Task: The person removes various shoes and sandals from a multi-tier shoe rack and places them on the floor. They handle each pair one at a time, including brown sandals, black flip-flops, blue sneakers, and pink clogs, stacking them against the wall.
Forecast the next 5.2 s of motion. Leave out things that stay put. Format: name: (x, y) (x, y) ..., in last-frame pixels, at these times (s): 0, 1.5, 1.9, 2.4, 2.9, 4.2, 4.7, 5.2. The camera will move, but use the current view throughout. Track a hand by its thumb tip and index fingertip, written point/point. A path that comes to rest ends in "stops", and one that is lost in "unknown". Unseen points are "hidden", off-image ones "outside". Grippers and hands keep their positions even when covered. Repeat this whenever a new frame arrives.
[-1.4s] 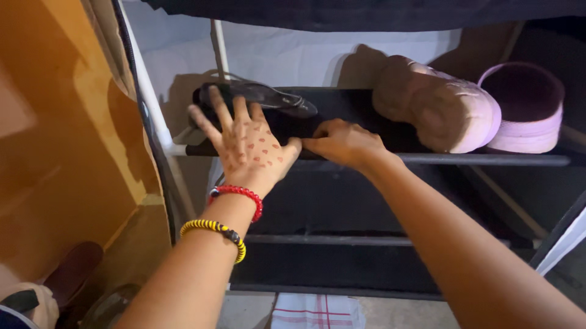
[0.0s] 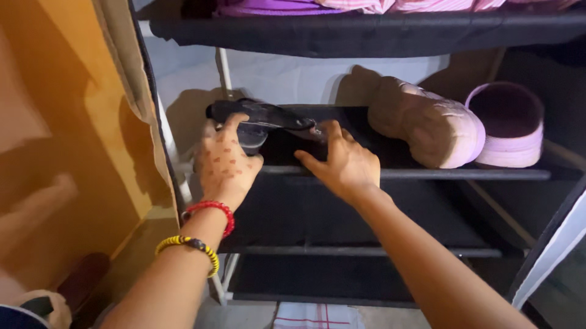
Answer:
dark worn flip-flop: (266, 116) (283, 152) (278, 130) (303, 155) stops
pair of blue-strapped sandals: (245, 137) (224, 205) (218, 194) (174, 202) (74, 256) outside outside outside
left hand: (255, 159)/(243, 118) (269, 224)/(177, 175) (249, 228)/(183, 185) (205, 254)/(132, 211) (73, 328)/outside outside outside (181, 250)/(154, 224)
right hand: (297, 153)/(326, 126) (290, 159)/(276, 163) (319, 138)/(310, 135) (188, 197)/(229, 167) (80, 250)/(159, 201) outside outside/(44, 292) (211, 217)/(215, 180)

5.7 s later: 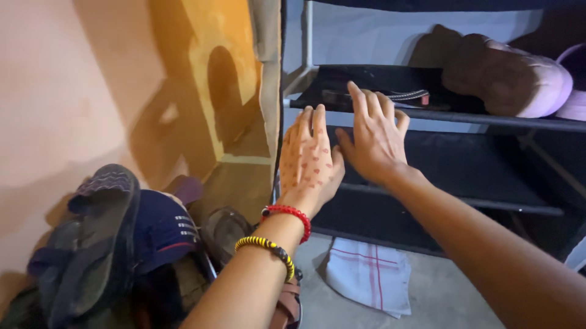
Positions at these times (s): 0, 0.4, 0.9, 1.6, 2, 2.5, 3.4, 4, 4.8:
dark worn flip-flop: (389, 98) (368, 96) (362, 104) (310, 143) (245, 170) (204, 186) (213, 200) (211, 213) (214, 223)
left hand: (336, 148)/(319, 104) (338, 155)/(328, 118) (334, 127)/(348, 139) (297, 170)/(306, 179) (231, 188)/(239, 207) (193, 200)/(189, 222) (223, 211)/(207, 207) (229, 241)/(217, 219) (299, 188)/(292, 158)
right hand: (338, 133)/(352, 82) (348, 115)/(350, 98) (362, 146)/(353, 121) (331, 218)/(305, 190) (263, 249)/(234, 222) (233, 261)/(195, 239) (226, 237)/(224, 212) (235, 253)/(228, 231) (298, 197)/(296, 173)

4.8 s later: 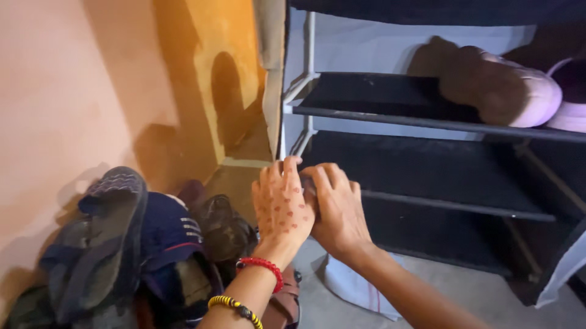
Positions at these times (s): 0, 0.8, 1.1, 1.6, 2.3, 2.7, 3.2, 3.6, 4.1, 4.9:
pink clog: (501, 88) (501, 88) (501, 88) (501, 88) (476, 84) (432, 87) (416, 85) (392, 90) (350, 121) (248, 172)
left hand: (306, 189)/(299, 160) (401, 123)/(379, 121) (424, 119)/(395, 116) (421, 119)/(397, 105) (425, 122)/(399, 106) (408, 108)/(402, 97) (419, 85)/(389, 106) (379, 109)/(374, 107) (335, 143)/(336, 133) (219, 194)/(214, 163)
right hand: (305, 197)/(304, 174) (420, 132)/(441, 106) (431, 128)/(450, 120) (444, 119)/(542, 70) (468, 118)/(508, 99) (436, 129)/(455, 89) (420, 140)/(428, 98) (399, 164)/(402, 125) (383, 140)/(401, 121) (269, 201)/(273, 198)

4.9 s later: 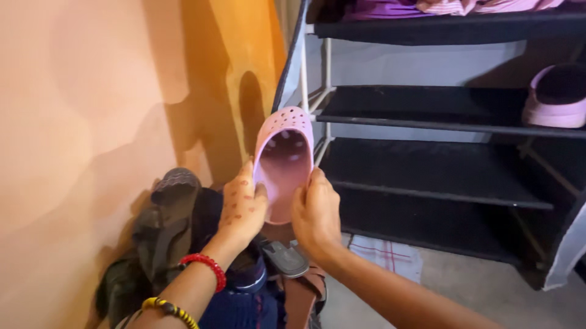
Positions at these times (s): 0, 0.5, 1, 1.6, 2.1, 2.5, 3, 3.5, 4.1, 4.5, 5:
pink clog: (283, 164) (199, 184) (177, 207) (177, 208) (167, 214) stops
left hand: (261, 181)/(256, 158) (178, 204)/(165, 177) (161, 227)/(147, 205) (173, 222)/(139, 190) (203, 175)/(172, 147) (289, 157)/(269, 132) (380, 146)/(367, 124) (434, 137)/(416, 117) (466, 130)/(431, 118) (466, 131)/(432, 114) (467, 131)/(429, 124)
right hand: (303, 185)/(306, 183) (225, 198)/(227, 184) (197, 211)/(206, 190) (174, 221)/(197, 181) (222, 185)/(239, 162) (296, 162)/(315, 147) (390, 154)/(407, 144) (443, 144)/(470, 132) (475, 127)/(515, 116) (481, 128)/(563, 67) (483, 137)/(541, 109)

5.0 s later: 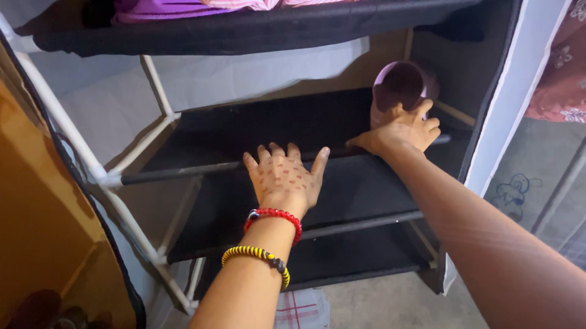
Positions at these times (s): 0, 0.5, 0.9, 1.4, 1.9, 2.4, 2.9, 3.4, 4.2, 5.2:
pink clog: (403, 93) (367, 98) (355, 91) (290, 118) (255, 151) (164, 205) outside hidden outside hidden
left hand: (324, 150)/(288, 143) (320, 147)/(284, 134) (293, 126)/(284, 136) (272, 117)/(272, 139) (228, 168)/(226, 166) (136, 206)/(142, 202) outside outside outside outside
right hand: (352, 148)/(401, 108) (356, 125)/(379, 121) (346, 121)/(370, 114) (277, 156)/(310, 149) (261, 176)/(300, 159) (188, 241)/(216, 204) outside outside outside outside

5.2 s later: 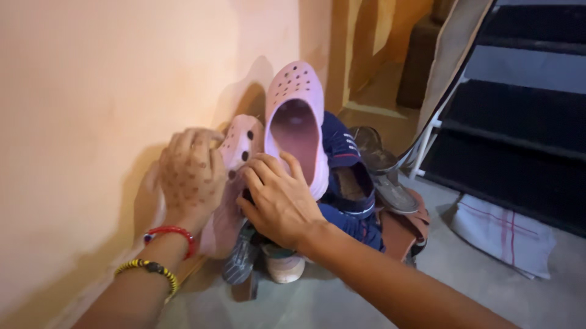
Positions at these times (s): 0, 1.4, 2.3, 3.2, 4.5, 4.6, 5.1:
pink clog: (296, 130) (296, 130) (296, 130) (296, 130) (451, 318) (433, 319) (408, 316)
left hand: (215, 150)/(218, 140) (505, 158)/(499, 129) (488, 197)/(485, 169) (500, 216)/(491, 185) (485, 227)/(479, 200) (488, 226)/(483, 194) (492, 214)/(483, 183)
right hand: (240, 202)/(244, 174) (502, 168)/(509, 157) (500, 202)/(502, 195) (512, 237)/(514, 226) (524, 318)/(482, 284) (516, 326)/(475, 301) (509, 234)/(510, 220)

